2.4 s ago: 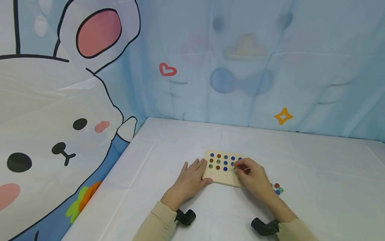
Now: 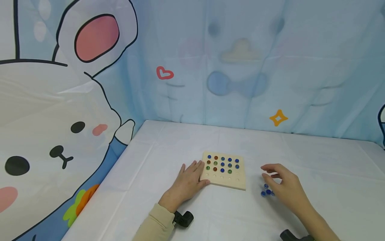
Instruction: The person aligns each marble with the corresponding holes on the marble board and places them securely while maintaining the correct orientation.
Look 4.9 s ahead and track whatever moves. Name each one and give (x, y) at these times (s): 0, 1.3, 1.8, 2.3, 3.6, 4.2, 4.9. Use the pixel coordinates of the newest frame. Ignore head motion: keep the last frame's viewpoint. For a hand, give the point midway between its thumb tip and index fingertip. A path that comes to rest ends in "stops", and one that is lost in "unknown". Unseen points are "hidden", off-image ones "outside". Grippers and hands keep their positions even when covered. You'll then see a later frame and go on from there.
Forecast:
red glass marble: hidden (273, 186) (272, 185) (272, 185) (258, 170) (240, 169) (237, 172)
right hand: (270, 169) (280, 178) (280, 179) (280, 179) (265, 166) (250, 166) (246, 169)

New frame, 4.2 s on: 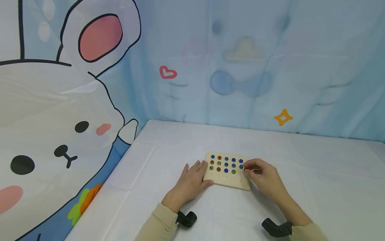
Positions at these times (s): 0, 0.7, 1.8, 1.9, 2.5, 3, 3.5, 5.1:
right hand: (254, 166) (250, 169) (258, 165) (260, 164) (277, 163) (285, 167) (288, 174) (286, 185)

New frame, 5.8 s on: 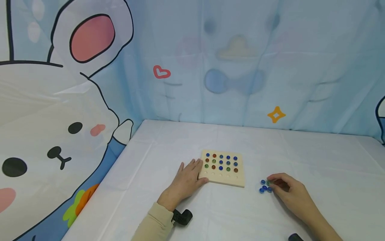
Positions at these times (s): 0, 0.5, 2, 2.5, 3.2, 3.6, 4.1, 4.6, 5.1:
green glass marble: (268, 183) (269, 182) (242, 170) (232, 169) (218, 171) (210, 171) (207, 172) stops
right hand: (277, 180) (277, 177) (251, 166) (242, 167) (227, 168) (219, 169) stops

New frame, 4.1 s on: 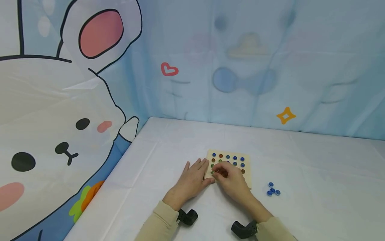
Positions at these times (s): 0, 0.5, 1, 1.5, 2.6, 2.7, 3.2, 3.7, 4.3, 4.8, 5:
right hand: (223, 171) (222, 169) (223, 170) (225, 169) (252, 167) (255, 167) (267, 167) (277, 169) (280, 175) (279, 177) (279, 178)

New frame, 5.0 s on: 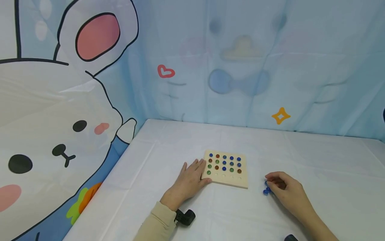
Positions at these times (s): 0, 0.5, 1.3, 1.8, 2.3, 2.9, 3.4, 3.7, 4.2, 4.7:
blue glass marble: (266, 183) (266, 183) (266, 181) (261, 175) (249, 172) (234, 172) (224, 172) (218, 172) stops
right hand: (275, 177) (274, 177) (274, 175) (268, 170) (258, 167) (243, 168) (232, 168) (227, 169) stops

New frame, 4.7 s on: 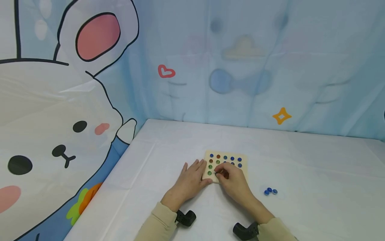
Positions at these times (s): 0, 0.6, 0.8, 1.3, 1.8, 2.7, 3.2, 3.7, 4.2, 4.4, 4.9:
right hand: (226, 171) (227, 171) (228, 171) (238, 169) (251, 169) (271, 171) (276, 174) (277, 176) (277, 183) stops

